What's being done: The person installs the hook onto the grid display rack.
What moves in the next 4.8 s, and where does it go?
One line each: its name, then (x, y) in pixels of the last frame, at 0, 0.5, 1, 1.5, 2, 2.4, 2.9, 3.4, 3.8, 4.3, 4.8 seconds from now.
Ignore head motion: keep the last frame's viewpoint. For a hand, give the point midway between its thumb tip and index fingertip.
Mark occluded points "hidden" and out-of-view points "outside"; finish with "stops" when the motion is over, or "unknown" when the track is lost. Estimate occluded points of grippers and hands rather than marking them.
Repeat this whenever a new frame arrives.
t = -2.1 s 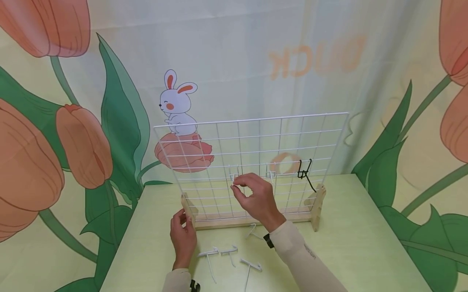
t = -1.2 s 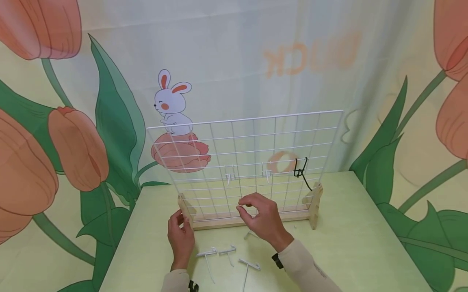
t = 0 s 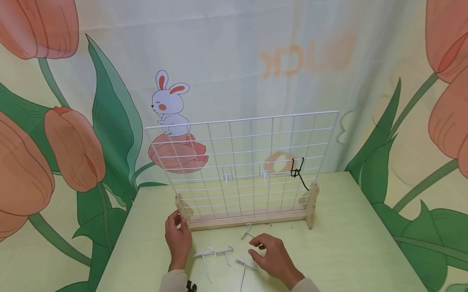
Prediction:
right hand: (248, 240) (249, 252) (250, 256) (251, 252) (251, 244) (248, 242) (246, 240) (249, 245) (251, 250) (253, 253) (254, 254)

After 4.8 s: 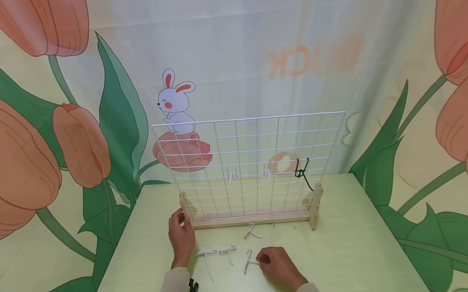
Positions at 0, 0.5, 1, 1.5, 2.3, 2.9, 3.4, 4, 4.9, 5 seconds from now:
long white wire hook: (250, 262) (250, 261) (250, 260) (252, 255) (246, 237) (236, 224) (229, 214) (212, 197) (200, 177) (199, 176)
right hand: (256, 253) (256, 253) (254, 248) (254, 241) (250, 226) (241, 217) (233, 207) (218, 193) (203, 177) (203, 176)

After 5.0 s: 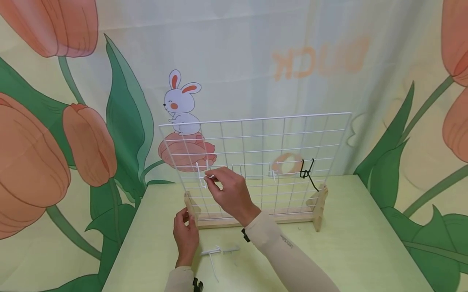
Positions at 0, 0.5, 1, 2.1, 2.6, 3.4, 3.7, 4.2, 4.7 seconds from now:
right hand: (208, 176) (203, 175) (201, 180) (207, 191) (217, 201) (239, 219) (246, 221) (257, 223) (255, 226)

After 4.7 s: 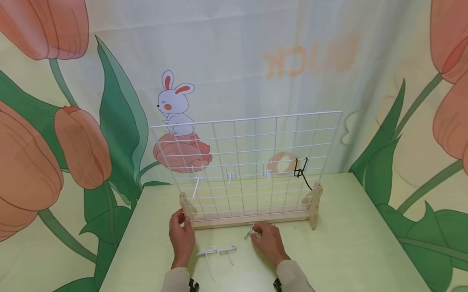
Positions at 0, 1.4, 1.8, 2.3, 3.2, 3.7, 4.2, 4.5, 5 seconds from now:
short white wire hook: (250, 231) (249, 230) (250, 231) (251, 234) (259, 223) (268, 211) (279, 200) stops
right hand: (251, 225) (251, 226) (252, 225) (251, 224) (259, 212) (267, 202) (279, 193) stops

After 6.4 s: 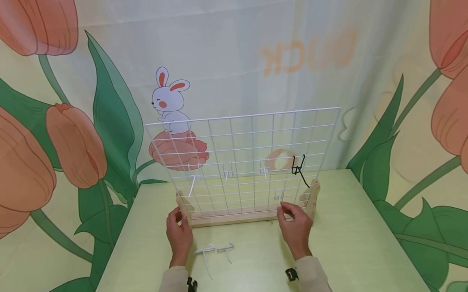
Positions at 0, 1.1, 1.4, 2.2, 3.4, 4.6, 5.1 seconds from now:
short white wire hook: (225, 249) (225, 249) (225, 249) (224, 248) (225, 249) (233, 243) (239, 233)
right hand: (276, 201) (254, 223) (244, 231) (230, 243) (230, 243) (235, 233) (238, 223)

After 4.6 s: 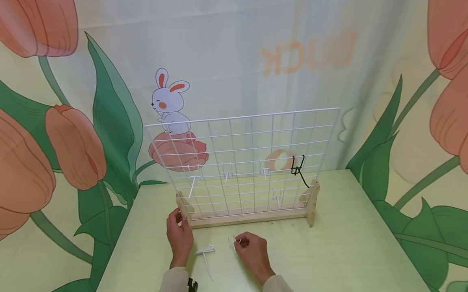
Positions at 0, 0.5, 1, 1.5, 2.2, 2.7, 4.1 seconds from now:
short white wire hook: (233, 244) (239, 233) (243, 220) (248, 204) (248, 198) stops
right hand: (235, 234) (238, 224) (243, 212) (247, 199) (247, 194) (245, 197) (249, 206)

